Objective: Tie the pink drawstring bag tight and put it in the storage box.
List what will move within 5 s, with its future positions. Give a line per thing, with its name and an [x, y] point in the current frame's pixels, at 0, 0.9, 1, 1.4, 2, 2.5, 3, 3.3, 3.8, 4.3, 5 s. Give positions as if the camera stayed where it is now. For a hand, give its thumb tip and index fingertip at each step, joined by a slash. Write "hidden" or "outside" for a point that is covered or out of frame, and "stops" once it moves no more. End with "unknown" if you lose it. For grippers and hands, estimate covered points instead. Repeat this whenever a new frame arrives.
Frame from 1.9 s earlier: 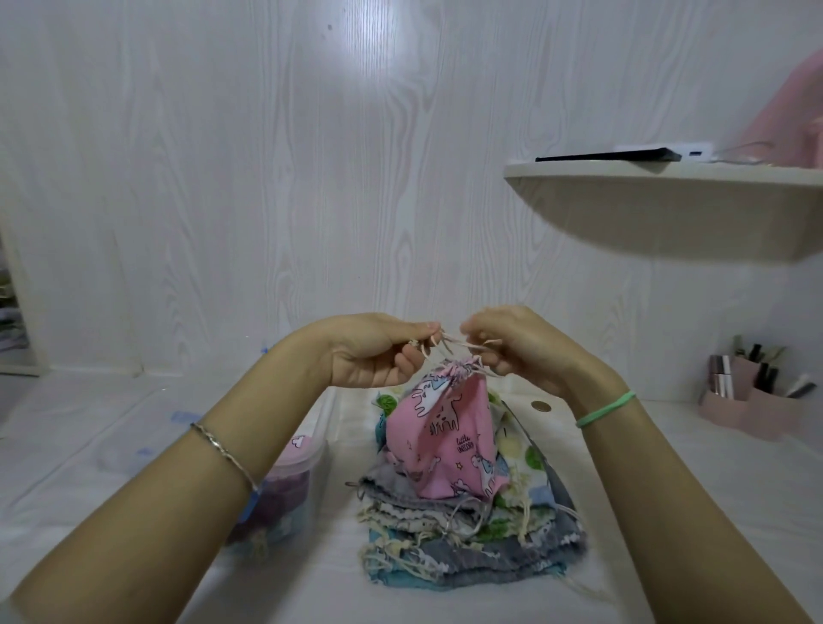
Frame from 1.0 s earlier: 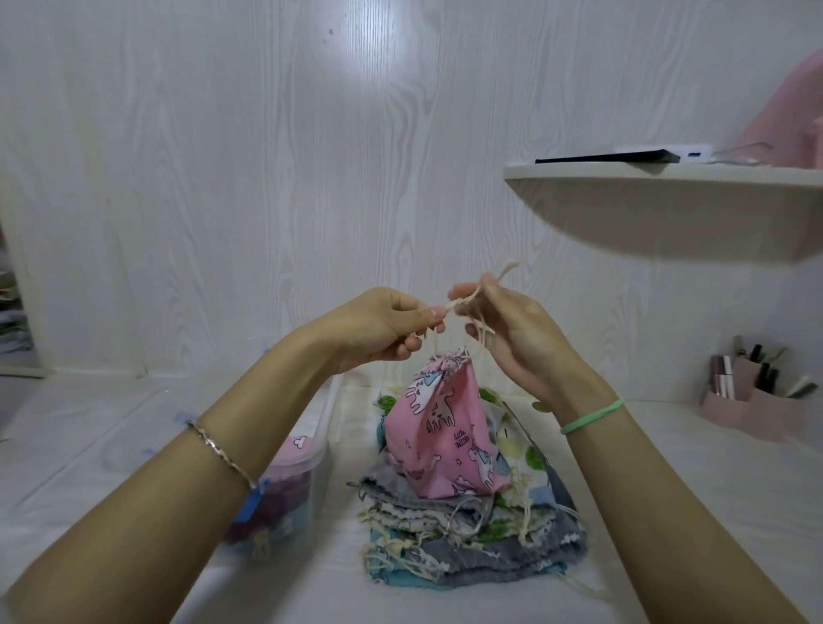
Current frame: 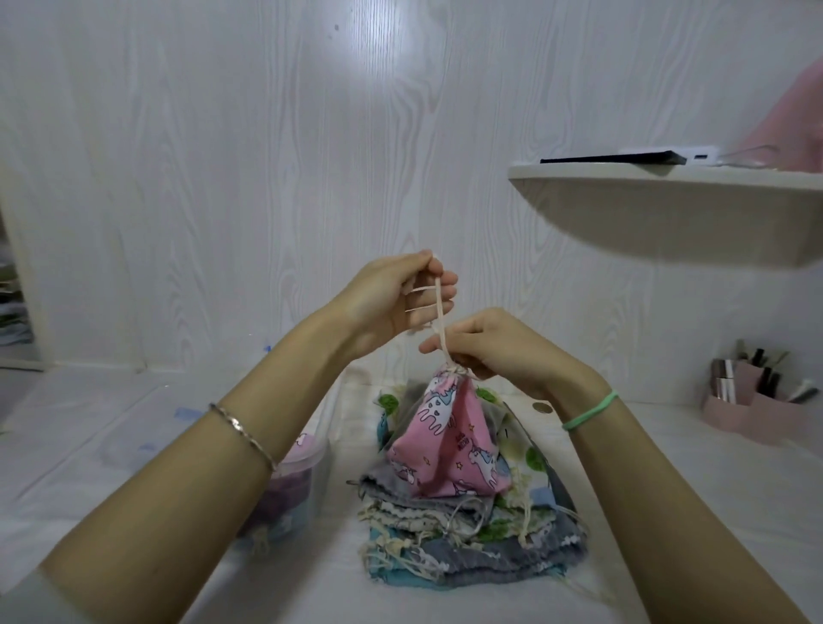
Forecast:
left hand: [432, 253]/[441, 271] [408, 325]/[409, 331] [391, 332]/[391, 338] [457, 342]/[457, 343] [454, 340]/[442, 364] [453, 340]/[452, 347] [445, 329]/[441, 352] [445, 326]/[453, 344] [437, 327]/[437, 335] [442, 344]/[444, 351] [456, 350]/[451, 342]
right hand: [445, 343]/[429, 360] [466, 309]/[455, 331] [468, 310]/[457, 323] [452, 328]/[456, 334] [454, 341]/[444, 336] [450, 352]/[450, 359] [451, 332]/[463, 332] [446, 336]/[446, 331] [486, 333]/[483, 347] [465, 334]/[462, 376] [479, 321]/[470, 326]

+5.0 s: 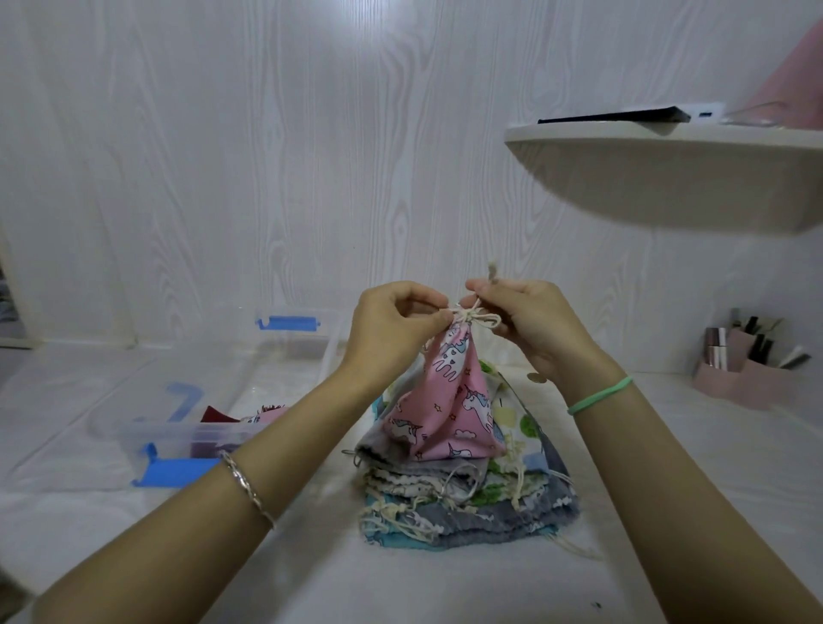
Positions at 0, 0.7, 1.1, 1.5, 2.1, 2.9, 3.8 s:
pink unicorn drawstring bag: [447, 400] [452, 408] [449, 414] [446, 419] [444, 418] [441, 421] [442, 411]
left hand: [450, 318]/[445, 309] [449, 325]/[421, 313] [463, 318]/[452, 297] [458, 320]/[444, 328] [451, 321]/[450, 333] [442, 337]/[444, 336] [451, 315]/[452, 324]
right hand: [474, 289]/[465, 293] [451, 311]/[456, 331] [466, 336]/[462, 351] [446, 343]/[453, 353] [447, 336]/[445, 333] [447, 335]/[446, 355] [459, 312]/[455, 313]

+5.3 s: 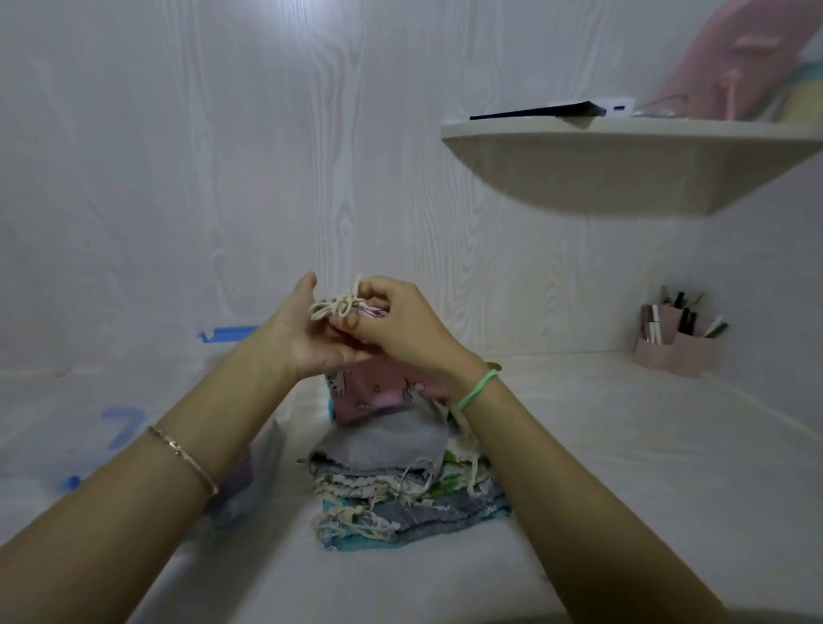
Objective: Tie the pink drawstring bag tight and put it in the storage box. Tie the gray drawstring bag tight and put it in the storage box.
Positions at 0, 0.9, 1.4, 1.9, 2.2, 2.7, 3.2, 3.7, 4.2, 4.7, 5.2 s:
pink unicorn drawstring bag: [379, 380] [119, 320] [161, 422] [186, 432] [195, 424] stops
gray drawstring bag: [383, 444] [383, 444] [383, 444] [383, 444] [383, 444] [403, 410] [406, 395] [379, 369] [357, 400] [367, 366] [367, 368]
left hand: [327, 273]/[389, 305] [193, 305]/[198, 319] [182, 395]/[184, 409] [160, 443]/[166, 435] [302, 329]/[315, 335] [359, 459]/[353, 440] [352, 355]/[360, 343] [332, 304]/[327, 308] [333, 339]/[288, 374] [322, 275]/[353, 286] [325, 286]/[353, 284]
right hand: [332, 320]/[348, 316] [155, 395]/[178, 384] [173, 442]/[183, 441] [178, 447]/[191, 455] [305, 347]/[306, 345] [387, 478]/[422, 472] [437, 390]/[434, 396] [437, 308]/[437, 334] [452, 326]/[479, 358] [452, 321]/[437, 308] [433, 313]/[426, 304]

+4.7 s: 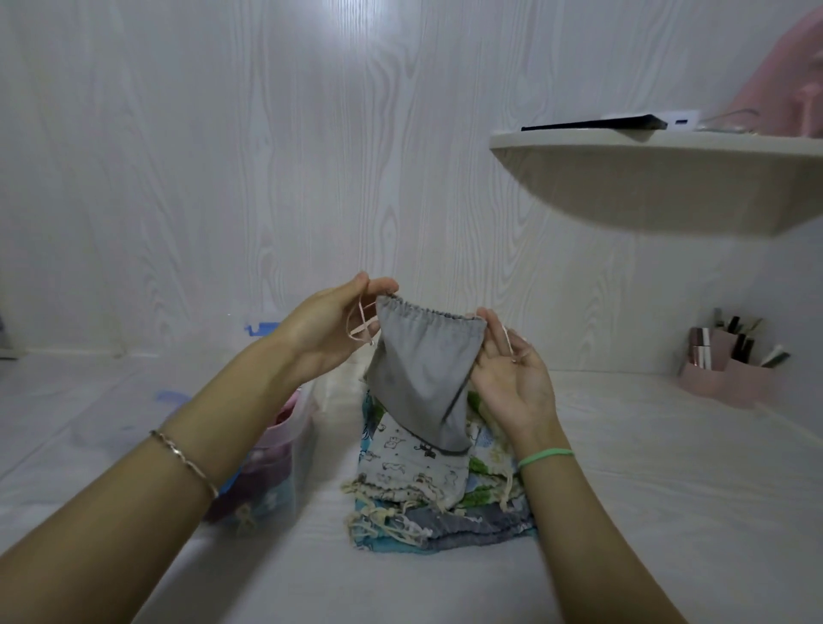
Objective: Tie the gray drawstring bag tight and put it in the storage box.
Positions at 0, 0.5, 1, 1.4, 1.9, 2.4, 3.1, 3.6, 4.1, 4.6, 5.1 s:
gray drawstring bag: [423, 371] [423, 373] [418, 378] [411, 405] [409, 418] [408, 415] [405, 404] [403, 416] [404, 411] [398, 422] [386, 434]
left hand: [371, 278]/[399, 291] [372, 289]/[400, 289] [367, 299]/[370, 290] [346, 301]/[354, 288] [436, 291]/[442, 299] [429, 310]/[417, 348] [420, 318]/[419, 341] [425, 322]/[418, 348] [388, 285]/[400, 289] [379, 306]/[392, 303] [409, 297]/[426, 301]
right hand: [494, 331]/[479, 317] [475, 322]/[468, 312] [487, 325]/[498, 323] [497, 343]/[508, 341] [395, 328]/[395, 358] [419, 322]/[414, 341] [437, 342]/[409, 333] [429, 317]/[422, 310] [490, 305]/[490, 327] [481, 316]/[481, 335] [409, 356]/[402, 367]

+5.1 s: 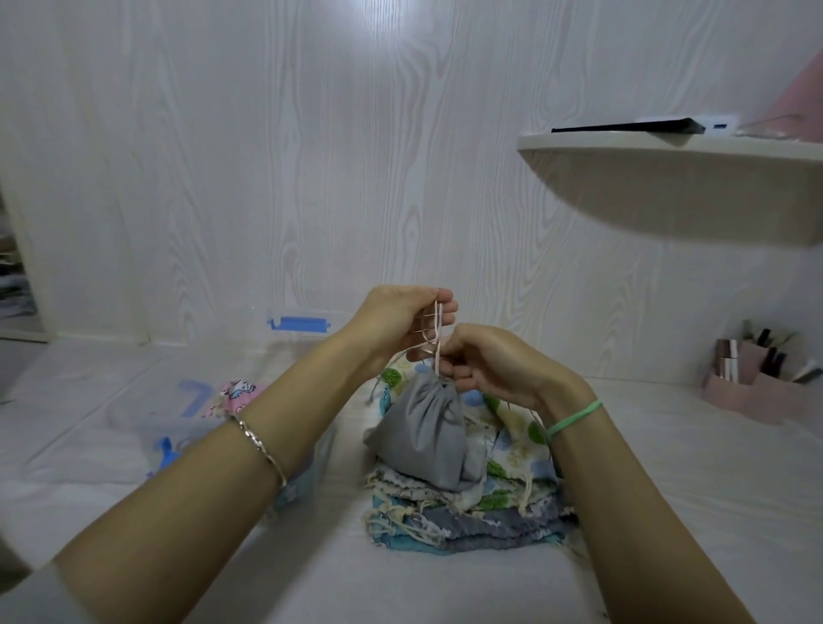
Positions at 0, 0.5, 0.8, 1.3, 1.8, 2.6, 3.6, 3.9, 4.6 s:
gray drawstring bag: [423, 432] [430, 423] [433, 417] [432, 426] [433, 428] [430, 424] [430, 417] stops
left hand: [435, 296]/[451, 301] [452, 317]/[447, 347] [427, 324]/[442, 333] [462, 351]/[461, 356] [457, 351]/[454, 365] [448, 343]/[444, 364] [446, 328]/[445, 346] [445, 329]/[445, 348] [440, 336]/[442, 348]
right hand: [433, 355]/[426, 367] [446, 333]/[441, 342] [467, 326]/[455, 337] [450, 339]/[469, 337] [454, 362]/[459, 338] [449, 347]/[439, 353] [449, 343]/[455, 341] [448, 336]/[463, 340] [477, 334]/[474, 349]

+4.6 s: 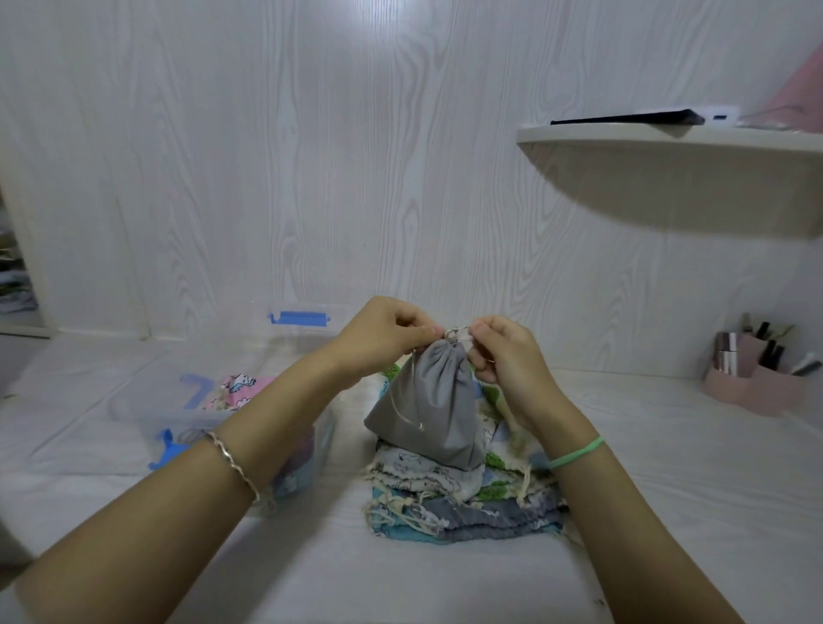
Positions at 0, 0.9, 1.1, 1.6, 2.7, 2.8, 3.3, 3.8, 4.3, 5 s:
gray drawstring bag: [430, 408] [433, 427] [435, 430] [427, 432] [430, 431] [431, 432] [429, 430] [428, 435] [426, 429] [429, 427]
left hand: [438, 329]/[440, 340] [446, 339]/[450, 339] [452, 344]/[456, 342] [454, 352]/[453, 336] [451, 362]/[441, 370] [454, 364]/[442, 378] [447, 364]/[446, 375] [449, 366]/[441, 383] [445, 359]/[445, 360] [442, 357]/[447, 371]
right hand: [476, 327]/[472, 341] [440, 369]/[454, 385] [444, 374]/[449, 372] [441, 373]/[433, 367] [444, 358]/[443, 359] [443, 358]/[443, 359] [453, 365]/[451, 353] [446, 363]/[440, 369] [449, 366]/[435, 372] [448, 359]/[453, 358]

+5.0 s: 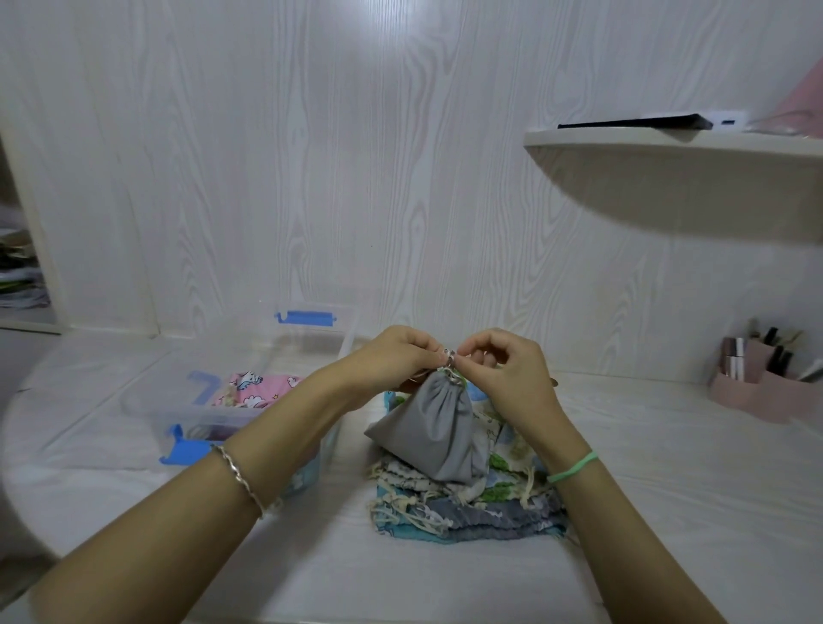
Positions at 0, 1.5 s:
left hand: [448, 358]/[452, 371] [425, 345]/[433, 363]
right hand: [453, 360]/[458, 358] [440, 385]/[441, 372]

